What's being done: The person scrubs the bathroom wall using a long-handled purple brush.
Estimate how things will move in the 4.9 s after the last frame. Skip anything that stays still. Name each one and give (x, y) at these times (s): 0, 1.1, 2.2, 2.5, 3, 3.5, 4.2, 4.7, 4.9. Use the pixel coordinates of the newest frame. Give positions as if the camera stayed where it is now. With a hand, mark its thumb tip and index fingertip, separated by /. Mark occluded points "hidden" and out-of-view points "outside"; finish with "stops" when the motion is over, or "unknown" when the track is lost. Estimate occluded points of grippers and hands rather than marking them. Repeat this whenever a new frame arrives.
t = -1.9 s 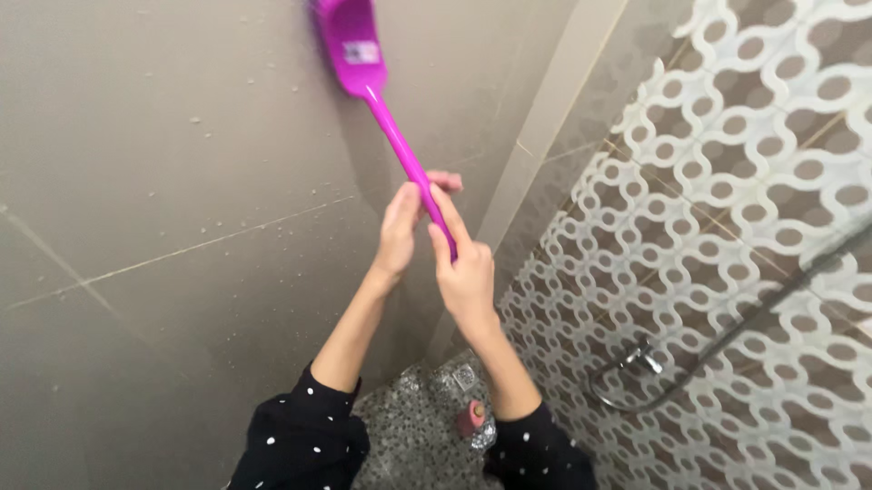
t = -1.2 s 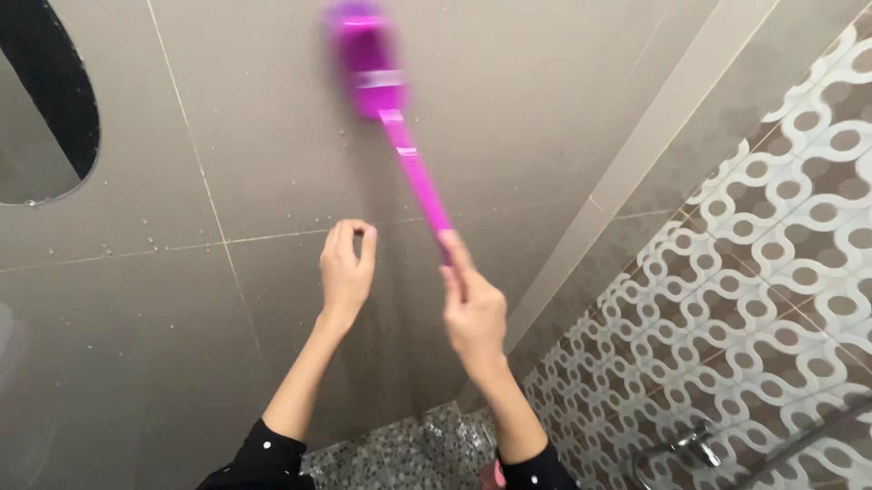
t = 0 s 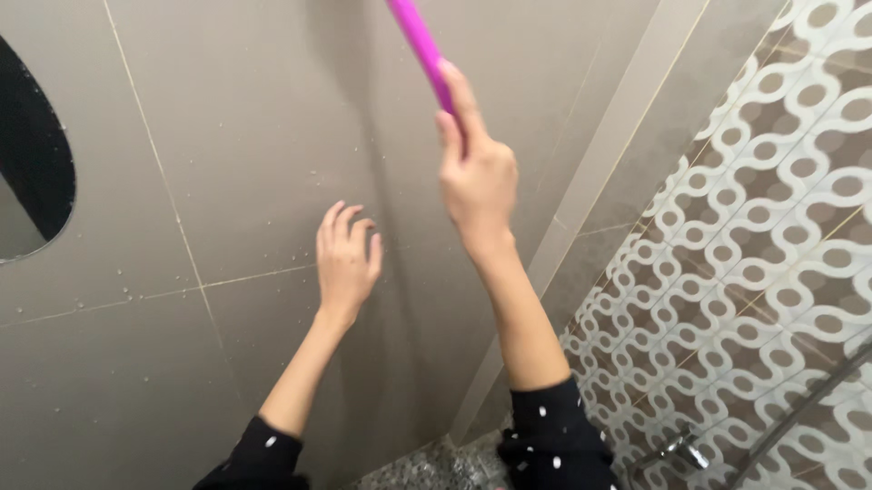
long-handled purple brush: (416, 34) outside (626, 97) (540, 130) (572, 184) (520, 213) (297, 265) (299, 259) (345, 253)
left hand: (375, 237)/(368, 226) (367, 220)/(362, 183) (432, 256)/(434, 230) (438, 271)/(441, 246) (404, 295)/(405, 270) (421, 327)/(433, 307) (354, 294)/(341, 311) (357, 287)/(344, 301) (379, 296)/(368, 299)
right hand: (447, 119)/(457, 72) (514, 8)/outside (616, 142)/(635, 121) (551, 197)/(572, 168) (562, 238)/(581, 217) (522, 291)/(538, 270) (362, 379)/(354, 327) (362, 367)/(354, 325) (378, 359)/(378, 323)

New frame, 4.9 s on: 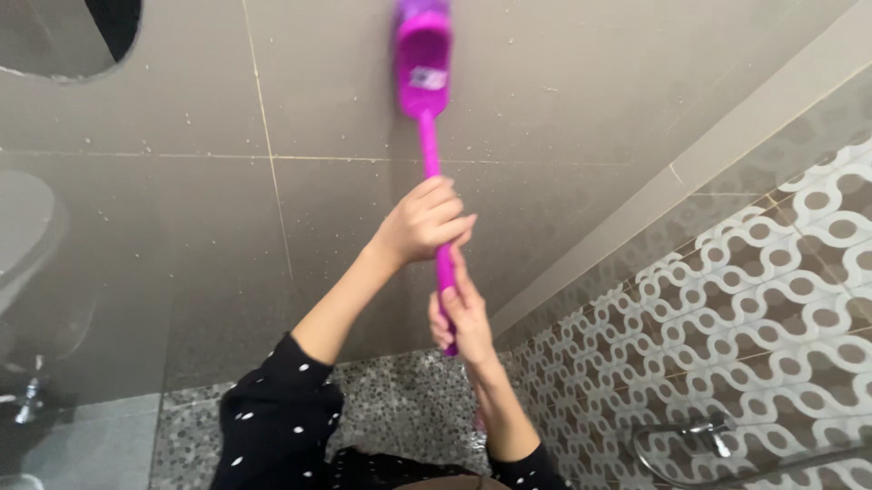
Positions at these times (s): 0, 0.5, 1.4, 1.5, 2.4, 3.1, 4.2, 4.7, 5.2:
long-handled purple brush: (432, 161) (397, 216) (357, 238) (377, 212) (556, 221) (588, 246) (660, 216) (719, 194) (658, 159)
left hand: (460, 222)/(447, 223) (386, 263)/(402, 235) (342, 250)/(338, 217) (353, 246)/(349, 212) (475, 273)/(496, 249) (517, 271)/(547, 248) (470, 210)/(478, 175) (475, 215)/(480, 178) (478, 211)/(481, 172)
right hand: (441, 290)/(446, 250) (425, 323)/(430, 289) (411, 333)/(414, 298) (424, 319)/(420, 290) (553, 304)/(554, 278) (583, 314)/(581, 291) (641, 269)/(654, 258) (729, 224)/(696, 237) (661, 239)/(681, 224)

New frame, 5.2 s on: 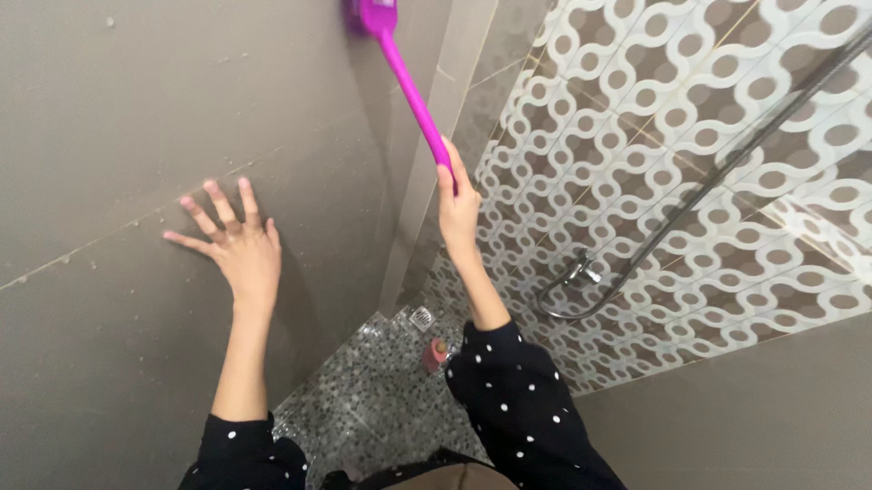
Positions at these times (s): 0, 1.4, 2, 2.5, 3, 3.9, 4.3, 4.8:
long-handled purple brush: (405, 82) (175, 184) (93, 358) outside outside (109, 451) outside (125, 410)
left hand: (273, 219)/(241, 183) (36, 391)/outside outside outside outside outside outside (155, 434)/(181, 421)
right hand: (451, 160)/(460, 136) (251, 294)/(245, 244) (180, 449)/(181, 398) outside outside outside/(182, 489) outside outside/(211, 471)

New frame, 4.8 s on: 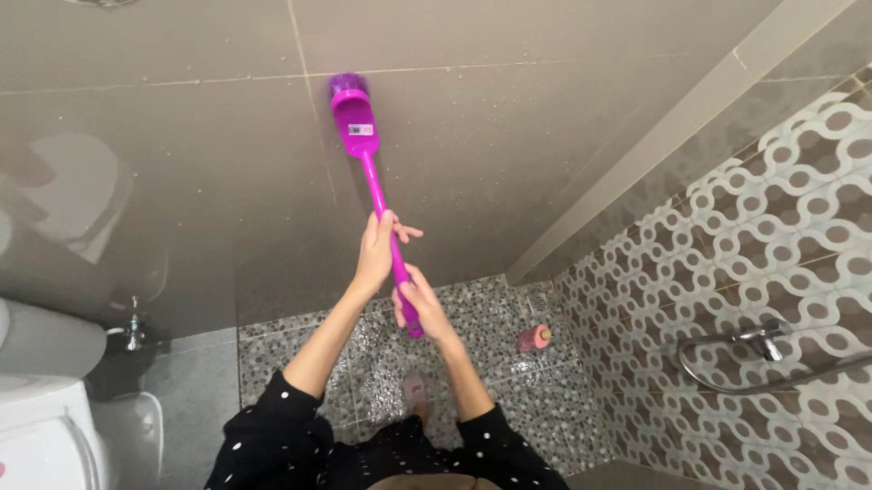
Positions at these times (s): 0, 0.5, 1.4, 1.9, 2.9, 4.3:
long-handled purple brush: (376, 191) (398, 149) (385, 171) (366, 186) (368, 226) (381, 164)
left hand: (384, 216)/(396, 221) (402, 174)/(414, 184) (287, 301)/(289, 293) (274, 315)/(274, 303) (313, 317)/(313, 304) (409, 200)/(379, 171)
right hand: (404, 283)/(395, 265) (411, 274)/(415, 236) (387, 265)/(404, 234) (369, 276)/(384, 243) (384, 296)/(389, 283) (441, 239)/(440, 211)

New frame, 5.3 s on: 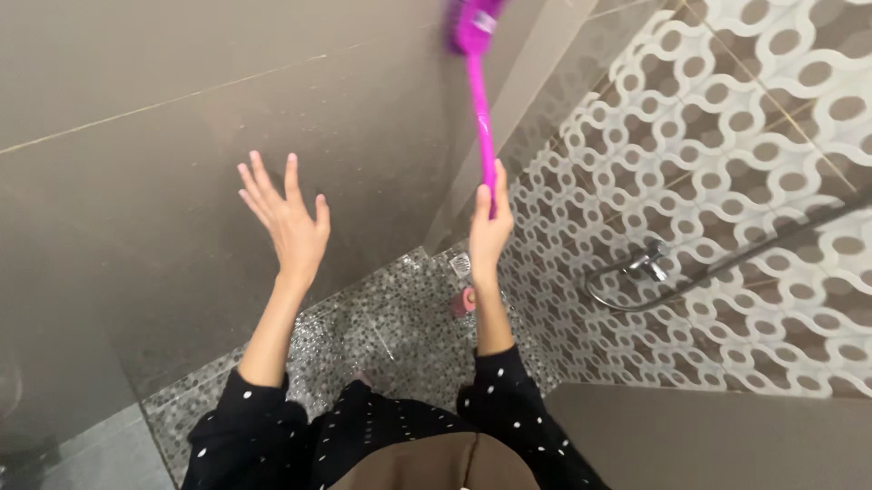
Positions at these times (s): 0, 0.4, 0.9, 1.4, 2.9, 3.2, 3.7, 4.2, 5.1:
long-handled purple brush: (480, 95) (521, 83) outside outside hidden outside outside outside outside
left hand: (321, 200)/(289, 157) (342, 184)/(316, 135) (361, 153)/(347, 109) (347, 112)/(335, 62) (339, 92)/(339, 26) (337, 105)/(327, 43) (354, 129)/(339, 71) (385, 138)/(377, 81) (331, 115)/(298, 54)
right hand: (473, 196)/(491, 171) (520, 168)/(535, 147) outside outside outside outside outside (555, 79)/(576, 42) (554, 76)/(585, 37)

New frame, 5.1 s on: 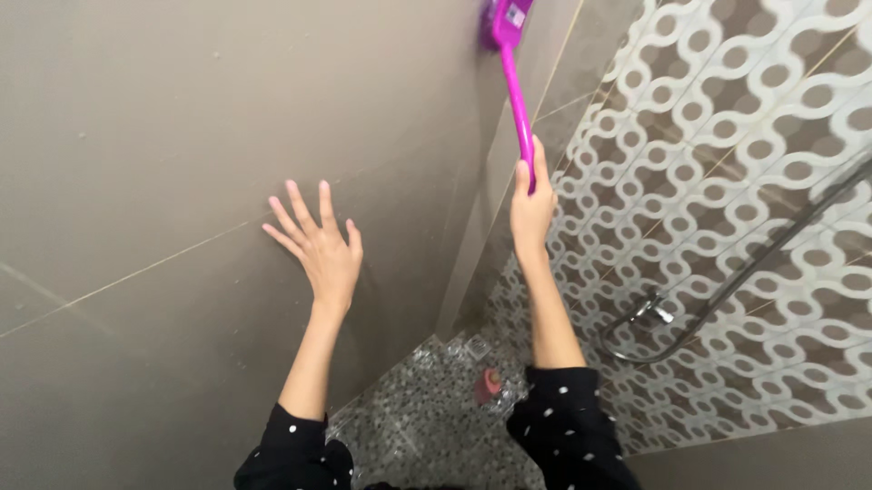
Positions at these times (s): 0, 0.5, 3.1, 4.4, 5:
long-handled purple brush: (515, 88) (396, 64) hidden (228, 242) (390, 182)
left hand: (348, 225)/(322, 185) (321, 206)/(301, 162) (124, 335)/(54, 304) (206, 440)/(169, 409) (178, 486)/(141, 456)
right hand: (514, 168)/(530, 139) (470, 162)/(484, 121) unknown

